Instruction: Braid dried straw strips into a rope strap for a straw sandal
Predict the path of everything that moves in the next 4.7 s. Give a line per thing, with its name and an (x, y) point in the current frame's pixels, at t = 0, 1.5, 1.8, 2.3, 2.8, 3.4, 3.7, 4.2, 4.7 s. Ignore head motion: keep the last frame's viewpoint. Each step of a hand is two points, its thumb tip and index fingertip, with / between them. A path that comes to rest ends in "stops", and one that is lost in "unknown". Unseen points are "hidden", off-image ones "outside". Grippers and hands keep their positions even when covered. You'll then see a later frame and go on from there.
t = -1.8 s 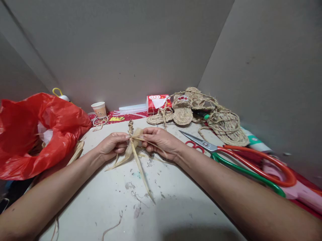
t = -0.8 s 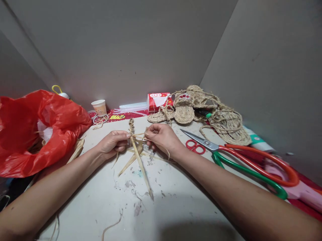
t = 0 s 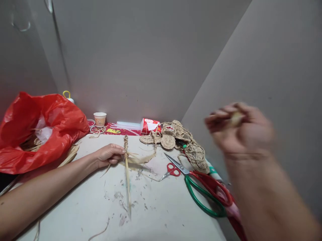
braided straw rope with loose ends: (126, 152) (126, 153) (127, 155) (128, 155) (129, 156) stops
wide dried straw strip: (141, 160) (132, 185) stops
left hand: (127, 153)/(121, 155) (128, 153)/(125, 154) (130, 154)/(126, 157) (131, 154)/(127, 159) (132, 154)/(129, 160) (132, 157)/(131, 160) (133, 158)/(131, 161) stops
right hand: (226, 102)/(231, 116) (148, 159)/(150, 162) (133, 159)/(136, 160) (132, 158)/(132, 156) (135, 158)/(133, 159) (135, 160)/(138, 167) (135, 160)/(138, 167) (136, 160)/(139, 167) (132, 158)/(134, 167)

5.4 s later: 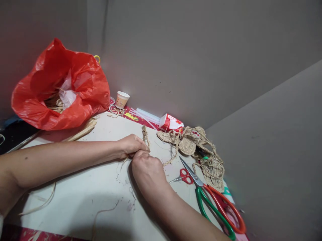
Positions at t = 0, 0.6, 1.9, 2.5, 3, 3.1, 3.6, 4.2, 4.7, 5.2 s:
left hand: (149, 151)/(148, 152) (153, 145)/(149, 147) (146, 148)/(143, 152) (153, 159)/(146, 165) (151, 150)/(151, 147) (151, 152)/(152, 154) (148, 150)/(149, 157) (151, 151)/(148, 154) (152, 152)/(149, 158) (153, 151)/(150, 155)
right hand: (145, 159)/(141, 157) (150, 141)/(146, 148) (149, 147)/(150, 155) (151, 148)/(154, 156) (151, 148)/(154, 155) (151, 148)/(154, 156) (150, 150)/(152, 159) (150, 153)/(150, 159) (149, 153)/(149, 160) (144, 163)/(143, 166)

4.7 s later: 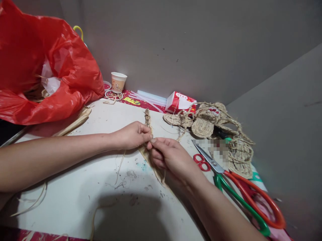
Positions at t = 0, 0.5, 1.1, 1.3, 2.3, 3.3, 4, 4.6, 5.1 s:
braided straw rope with loose ends: (151, 136) (153, 137) (151, 126) (151, 122) (152, 130) (152, 132) stops
left hand: (154, 138)/(150, 146) (155, 138)/(152, 142) (153, 123)/(150, 128) (153, 122)/(149, 126) (156, 129)/(151, 134) (158, 132)/(152, 138) (163, 131)/(153, 139) (161, 135)/(152, 141) (160, 137)/(149, 143)
right hand: (150, 140)/(151, 149) (146, 152)/(145, 156) (161, 145)/(166, 153) (153, 151)/(152, 154) (161, 145)/(163, 149) (151, 136)/(155, 151) (151, 136)/(156, 152) (153, 138)/(154, 145) (155, 137)/(165, 149)

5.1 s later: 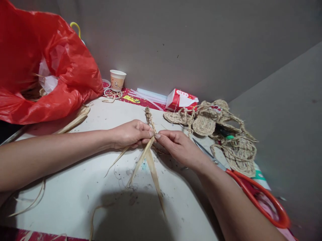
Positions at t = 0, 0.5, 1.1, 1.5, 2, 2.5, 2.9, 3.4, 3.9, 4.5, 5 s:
left hand: (159, 136)/(149, 142) (149, 146)/(151, 154) (149, 150)/(153, 152) (153, 138)/(154, 144) (153, 138)/(150, 145) (154, 141)/(149, 145) (152, 142)/(147, 147) (154, 140)/(146, 143) (155, 137)/(152, 144) (160, 141)/(153, 147) (151, 148)/(153, 153)
right hand: (155, 136)/(165, 147) (152, 140)/(159, 151) (149, 140)/(161, 150) (151, 136)/(154, 146) (152, 140)/(156, 150) (153, 143)/(152, 152) (156, 141)/(164, 151) (154, 144)/(156, 155) (144, 171)/(152, 181) (152, 136)/(155, 151) (150, 140)/(156, 151)

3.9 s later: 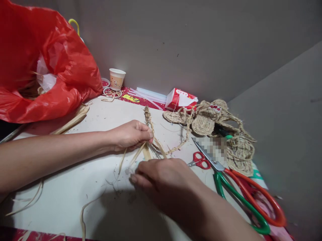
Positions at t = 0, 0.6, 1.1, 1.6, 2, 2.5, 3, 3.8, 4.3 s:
left hand: (155, 136)/(152, 143) (159, 140)/(153, 146) (150, 147)/(152, 152) (151, 155)/(154, 158) (146, 129)/(150, 134) (149, 141)/(149, 150) (152, 141)/(145, 146) (153, 142)/(146, 146) (157, 139)/(146, 142)
right hand: (143, 170)/(151, 180) (151, 135)/(154, 150) (149, 139)/(155, 151) (148, 139)/(156, 154) (149, 136)/(152, 146) (149, 140)/(151, 150) (151, 144)/(150, 153) (150, 148)/(152, 161) (167, 131)/(170, 148)

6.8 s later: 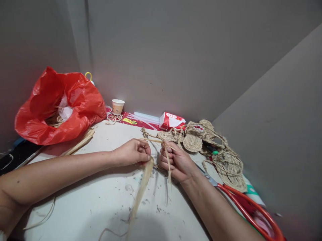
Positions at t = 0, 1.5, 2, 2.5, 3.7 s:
braided straw rope with loose ends: (157, 141) (157, 144) (158, 144) (157, 144) (151, 143)
wide dried straw strip: (141, 189) (147, 180) (131, 121) (159, 195) (156, 173)
left hand: (153, 159)/(150, 157) (166, 166)/(152, 158) (106, 62)/(115, 72) (123, 115)/(131, 109) (145, 137)/(141, 139)
right hand: (163, 140)/(170, 151) (160, 142)/(162, 154) (165, 140)/(168, 149) (165, 141)/(168, 151) (161, 143)/(166, 154)

